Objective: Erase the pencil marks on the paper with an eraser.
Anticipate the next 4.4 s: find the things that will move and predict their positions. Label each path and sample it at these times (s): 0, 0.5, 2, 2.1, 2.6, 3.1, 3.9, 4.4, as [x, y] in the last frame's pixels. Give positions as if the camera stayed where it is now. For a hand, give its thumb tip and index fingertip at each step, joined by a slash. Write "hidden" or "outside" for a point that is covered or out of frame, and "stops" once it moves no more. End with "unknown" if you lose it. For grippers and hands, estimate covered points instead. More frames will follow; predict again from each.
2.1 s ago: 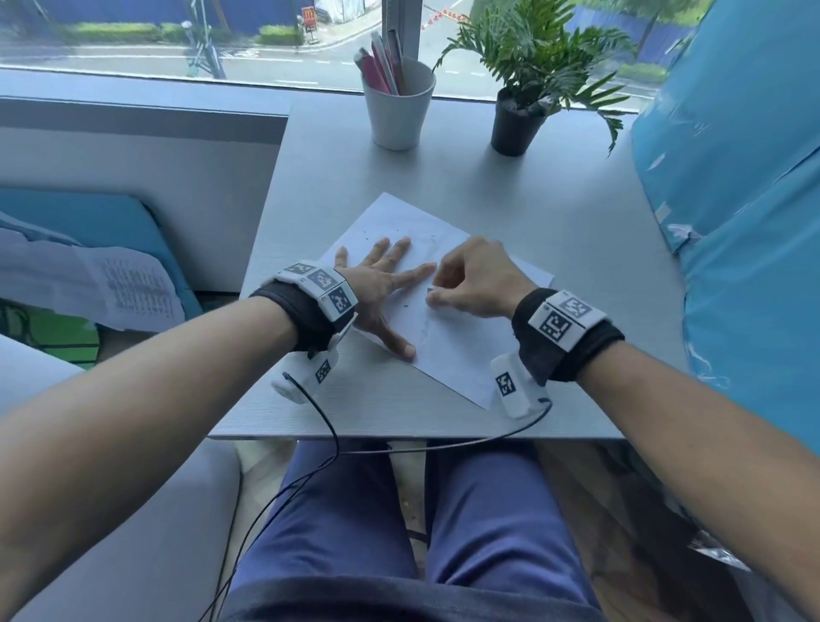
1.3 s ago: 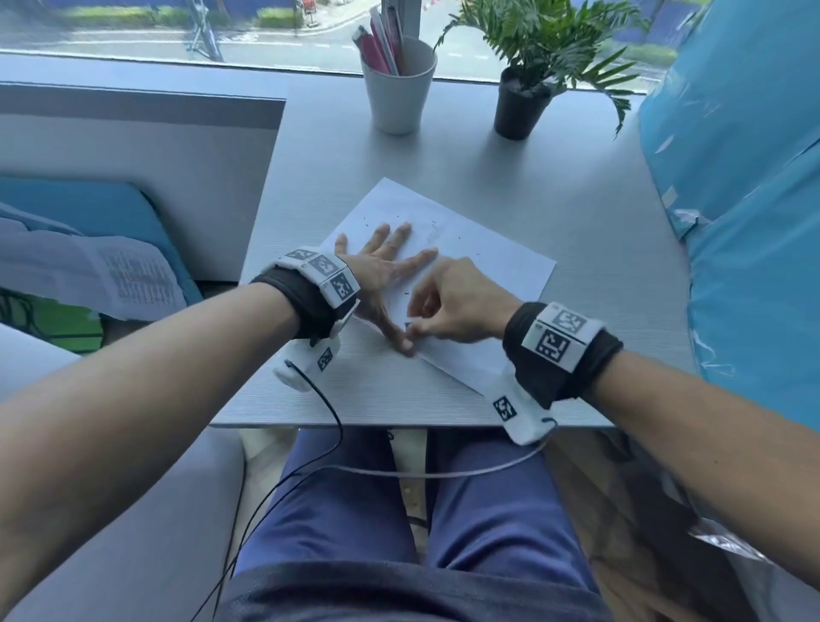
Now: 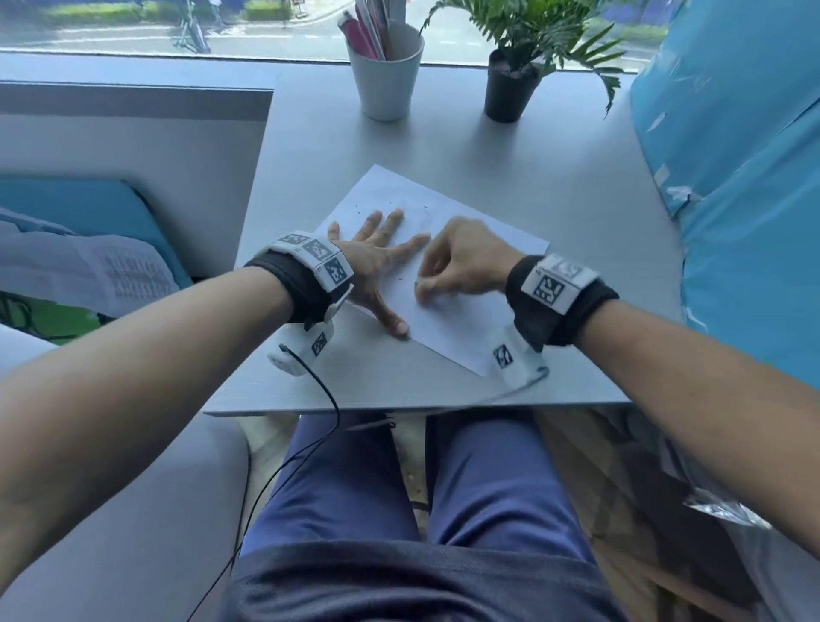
small white eraser: [418, 285] [413, 309] [483, 258] [484, 257] [429, 267] [424, 273] [475, 259] [475, 259]
left hand: [405, 341]/[423, 235] [405, 342]/[423, 235] [447, 350]/[468, 286] [448, 378]/[477, 326] [433, 336]/[419, 243] [435, 335]/[420, 241] [447, 355]/[460, 284] [413, 333]/[411, 259]
right hand: [421, 290]/[423, 285] [420, 313]/[423, 310] [480, 271]/[485, 266] [480, 271]/[486, 264] [432, 275]/[432, 268] [428, 279]/[428, 274] [475, 271]/[476, 264] [474, 271]/[476, 265]

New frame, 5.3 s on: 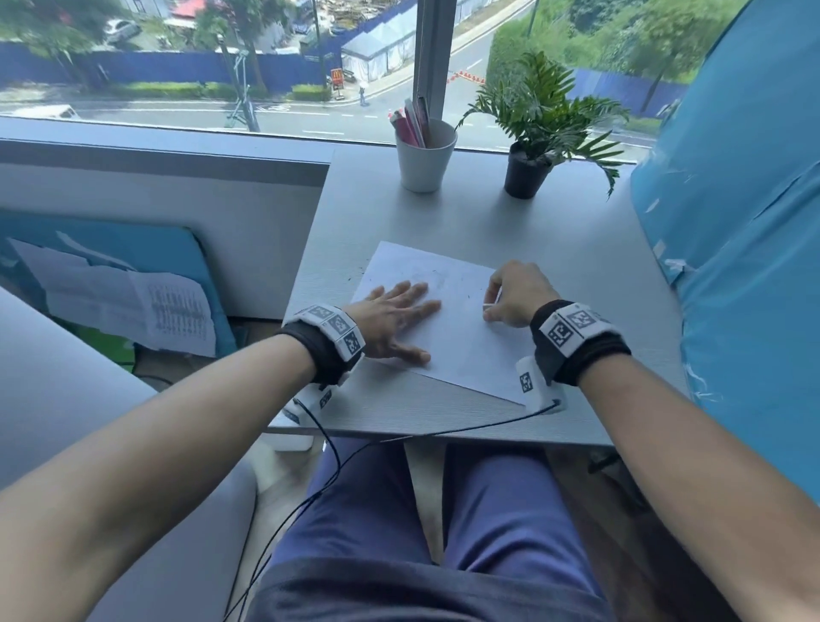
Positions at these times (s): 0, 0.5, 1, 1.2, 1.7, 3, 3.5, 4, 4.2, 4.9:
small white eraser: [487, 307] [423, 347] [430, 328] [437, 318] [421, 351] [417, 341] [424, 306] [428, 287] [454, 292] [475, 294]
left hand: [429, 360]/[438, 297] [419, 378]/[437, 297] [420, 378]/[436, 296] [419, 378]/[437, 296] [419, 379]/[432, 289] [420, 380]/[431, 283] [420, 381]/[427, 281] [418, 381]/[426, 282] [422, 370]/[426, 281] [420, 322]/[416, 280]
right hand: [485, 316]/[488, 310] [425, 353]/[426, 348] [430, 338]/[433, 333] [434, 328]/[437, 321] [425, 359]/[424, 353] [421, 349]/[422, 344] [427, 313]/[429, 307] [426, 295]/[431, 292] [451, 302]/[457, 296] [469, 302]/[476, 299]

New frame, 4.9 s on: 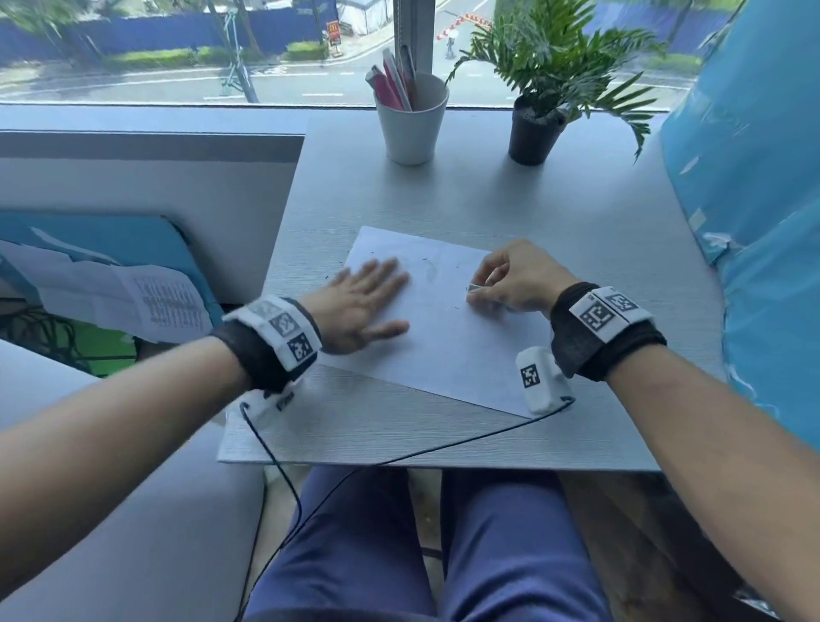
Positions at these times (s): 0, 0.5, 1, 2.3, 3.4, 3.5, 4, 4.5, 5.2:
small white eraser: [473, 289] [440, 287] [441, 270] [434, 261] [482, 277] [481, 277] [472, 262] [440, 241] [422, 273]
left hand: [406, 329]/[404, 274] [432, 370]/[427, 261] [431, 372]/[425, 261] [428, 374]/[424, 256] [474, 405]/[497, 336] [472, 403]/[500, 343] [439, 327]/[420, 243] stops
right hand: [466, 299]/[475, 294] [443, 294]/[444, 288] [439, 279]/[445, 274] [431, 270]/[439, 266] [481, 285]/[487, 282] [479, 287]/[486, 281] [471, 273]/[476, 266] [438, 249]/[442, 246] [428, 279]/[432, 274]

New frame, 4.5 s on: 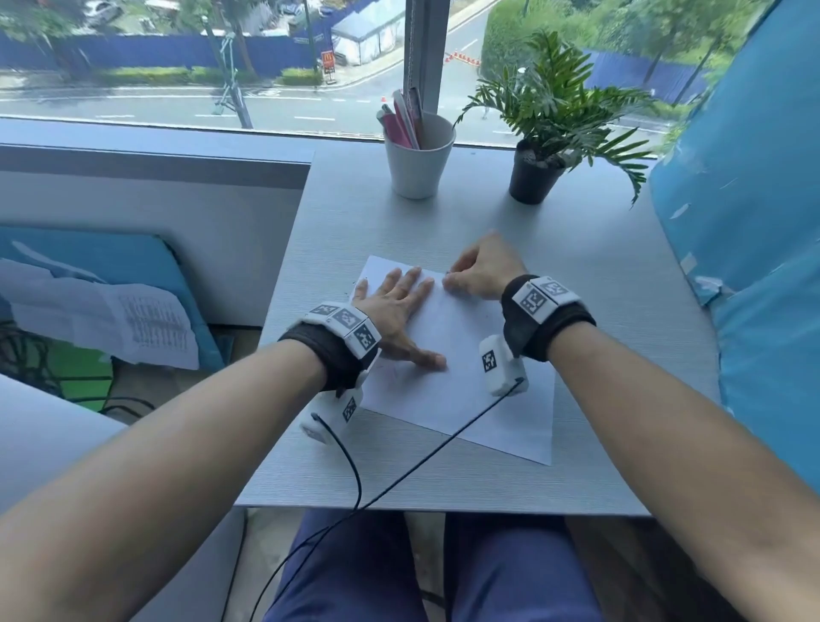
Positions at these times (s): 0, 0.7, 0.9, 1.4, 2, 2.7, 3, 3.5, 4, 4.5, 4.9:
small white eraser: [446, 276] [428, 307] [442, 285] [442, 281] [444, 283] [448, 288] [494, 317] [494, 317] [495, 318] [421, 287] [427, 270]
left hand: [444, 365]/[429, 276] [445, 366]/[429, 277] [445, 366]/[431, 278] [445, 365]/[431, 277] [445, 366]/[431, 279] [444, 367]/[430, 279] [446, 351]/[397, 272] [420, 323]/[401, 265] [437, 356]/[415, 265] stops
right hand: [443, 284]/[447, 281] [434, 313]/[438, 308] [439, 295]/[444, 291] [438, 293]/[443, 286] [443, 290]/[446, 284] [448, 298]/[452, 293] [494, 328]/[497, 322] [494, 326]/[494, 321] [498, 329]/[499, 323] [421, 293]/[421, 285] [430, 277]/[428, 268]

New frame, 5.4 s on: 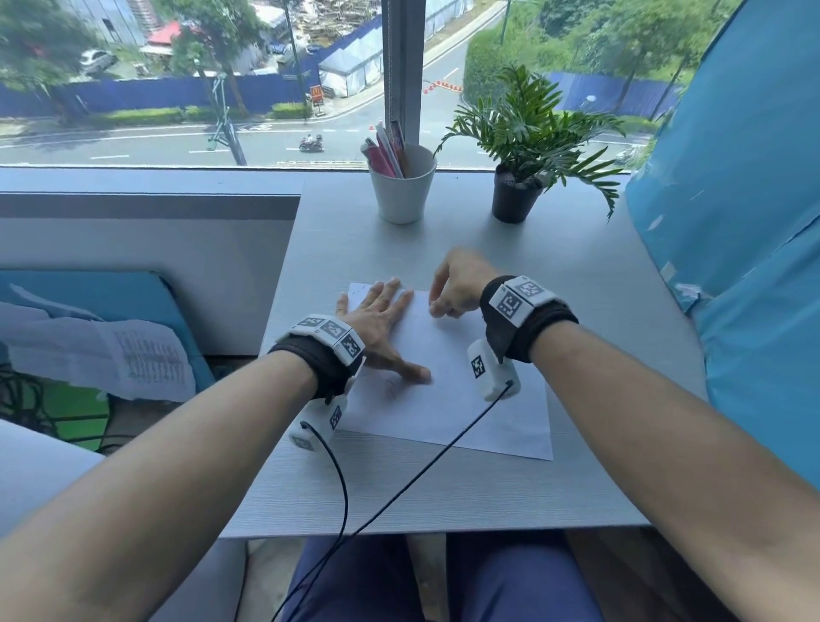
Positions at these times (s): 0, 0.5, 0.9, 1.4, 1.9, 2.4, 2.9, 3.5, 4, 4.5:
small white eraser: [433, 304] [470, 318] [445, 314] [412, 306] [498, 329] [499, 332] [459, 317] [390, 292] [383, 302] [387, 323]
left hand: [431, 377]/[409, 288] [461, 409]/[464, 332] [427, 386]/[401, 288] [427, 387]/[401, 288] [423, 368]/[388, 285] [443, 393]/[437, 326] [404, 394]/[379, 296] stops
right hand: [437, 314]/[436, 308] [476, 322]/[473, 317] [450, 324]/[449, 317] [415, 316]/[413, 310] [497, 341]/[501, 338] [501, 340]/[499, 336] [461, 325]/[464, 321] [391, 296]/[393, 291] [384, 309]/[388, 303] [389, 328]/[390, 322]

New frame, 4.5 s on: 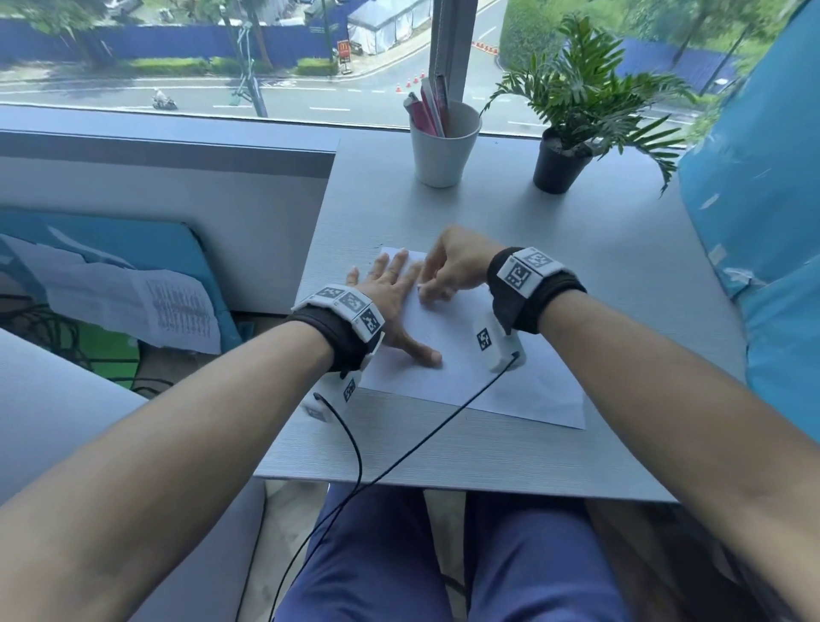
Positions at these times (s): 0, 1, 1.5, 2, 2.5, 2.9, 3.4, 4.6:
small white eraser: [420, 287] [421, 301] [431, 262] [430, 300] [434, 268] [428, 300] [474, 295] [488, 304]
left hand: [439, 363]/[416, 258] [441, 364]/[416, 258] [442, 367]/[420, 259] [440, 368]/[420, 258] [440, 370]/[426, 262] [441, 369]/[425, 260] [427, 324]/[386, 253] [478, 375]/[475, 305]
right hand: [423, 293]/[423, 287] [425, 310]/[426, 303] [435, 268]/[438, 262] [433, 311]/[434, 302] [435, 279]/[438, 272] [430, 309]/[431, 301] [472, 303]/[478, 298] [485, 316]/[489, 311]

